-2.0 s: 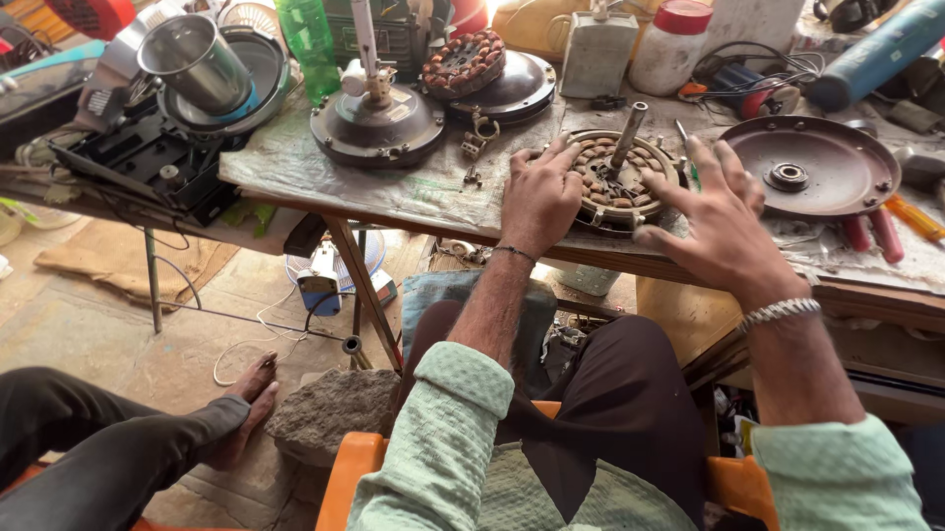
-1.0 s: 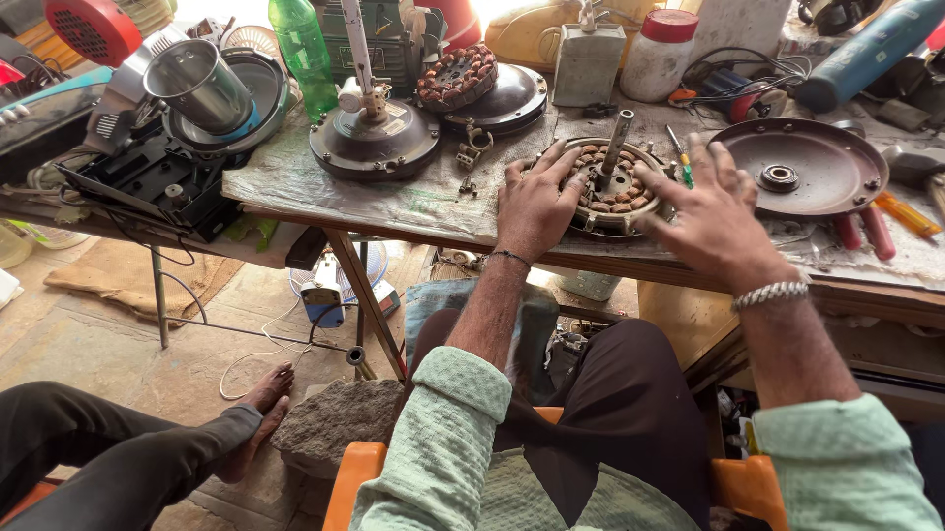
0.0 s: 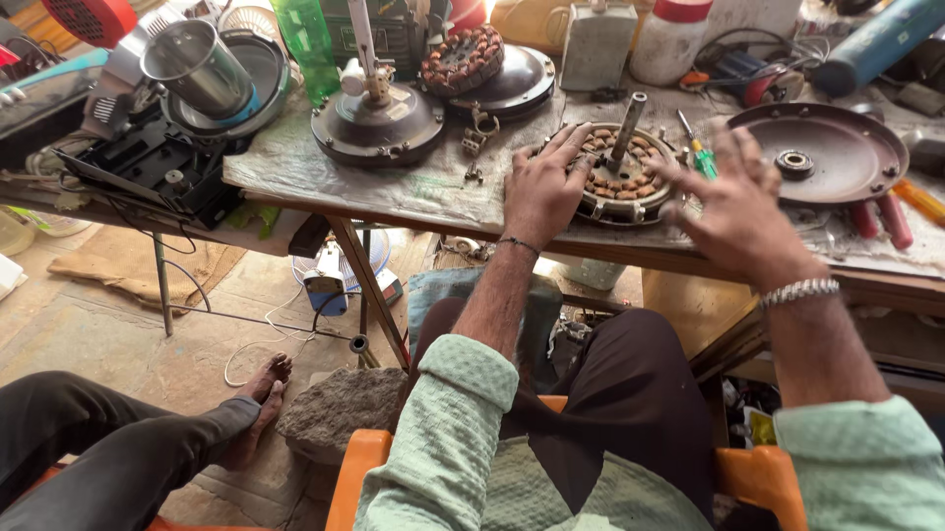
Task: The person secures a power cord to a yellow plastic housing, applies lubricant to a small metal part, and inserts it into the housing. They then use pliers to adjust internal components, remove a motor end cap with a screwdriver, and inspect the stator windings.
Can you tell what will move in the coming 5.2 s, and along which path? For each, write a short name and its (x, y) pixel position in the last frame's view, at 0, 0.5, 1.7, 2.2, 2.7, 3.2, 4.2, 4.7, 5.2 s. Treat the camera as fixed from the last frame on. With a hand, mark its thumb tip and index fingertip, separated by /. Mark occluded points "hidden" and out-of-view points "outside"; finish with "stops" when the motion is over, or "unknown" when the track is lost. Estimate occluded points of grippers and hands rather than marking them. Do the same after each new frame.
left hand: (594, 158)/(587, 122) (592, 165)/(583, 117) (584, 164)/(577, 117) (587, 167)/(585, 114) (586, 167)/(583, 118) (589, 166)/(578, 122) (579, 168)/(568, 119) (576, 167)/(572, 126) (597, 189)/(587, 129)
right hand: (662, 208)/(647, 171) (651, 214)/(629, 181) (665, 206)/(635, 178) (646, 217)/(624, 186) (642, 222)/(617, 193) (661, 209)/(644, 180) (652, 218)/(636, 185) (663, 214)/(657, 181) (653, 193)/(653, 163)

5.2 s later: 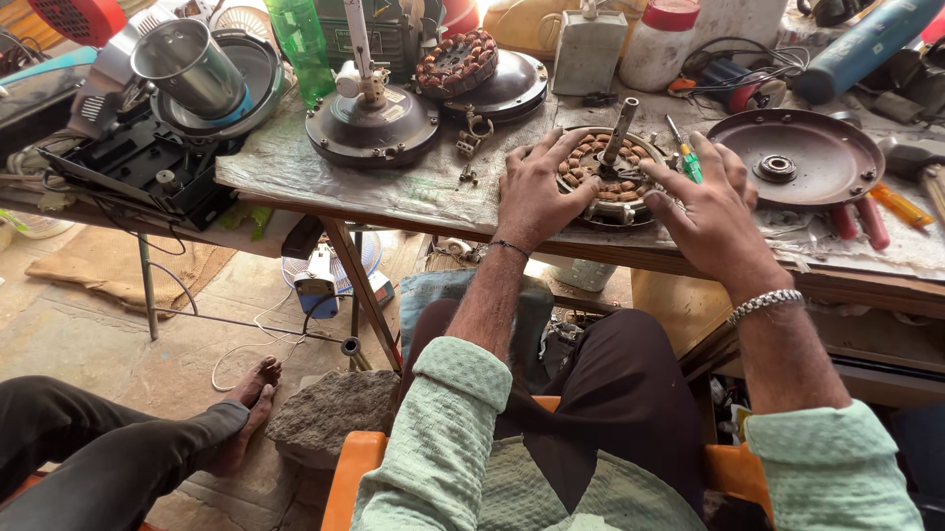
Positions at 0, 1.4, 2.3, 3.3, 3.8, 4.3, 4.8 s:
copper-wound fan stator with steel shaft: (607, 170) (610, 170) (614, 170) (611, 162) (611, 139) stops
left hand: (590, 192)/(580, 133) (593, 187)/(583, 153) (587, 187)/(582, 154) (587, 147)/(587, 119) (575, 141)/(578, 107) (572, 147)/(581, 110) (594, 167)/(598, 155)
right hand: (644, 196)/(644, 166) (630, 149)/(628, 130) (652, 143)/(634, 135) (674, 156)/(655, 139) (667, 162)/(647, 149) (657, 171)/(640, 154) (638, 183)/(633, 166)

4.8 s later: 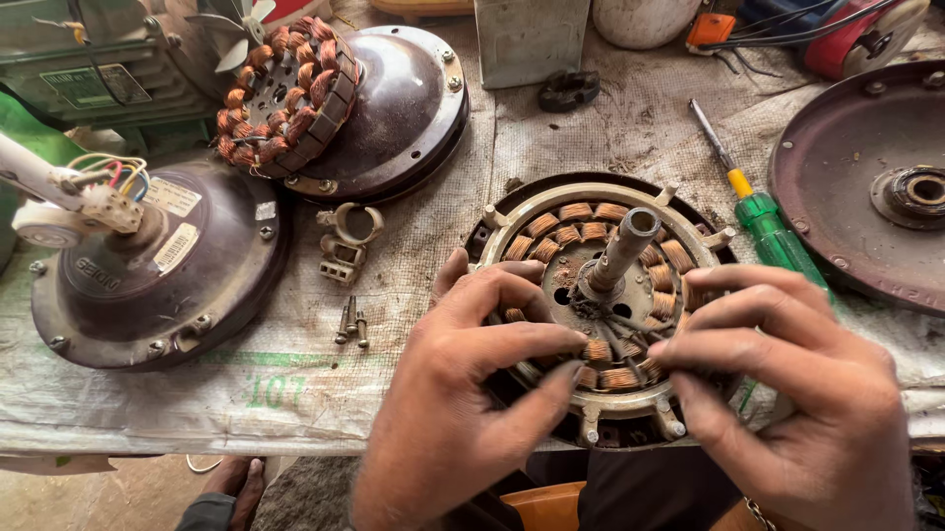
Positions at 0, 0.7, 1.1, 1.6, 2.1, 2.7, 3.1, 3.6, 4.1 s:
left hand: (580, 388)/(585, 355) (563, 397)/(572, 358) (564, 399)/(565, 366) (561, 389)/(557, 358) (549, 371)/(553, 338) (520, 361)/(487, 248) (532, 354)/(483, 240) (529, 345)/(488, 239) (608, 432)/(489, 208)
right hand: (683, 376)/(668, 346) (686, 404)/(668, 376) (682, 374)/(656, 315) (662, 380)/(629, 335) (692, 397)/(661, 361) (700, 395)/(657, 362) (749, 360)/(696, 317) (707, 389)/(646, 360) (746, 359)/(754, 249)

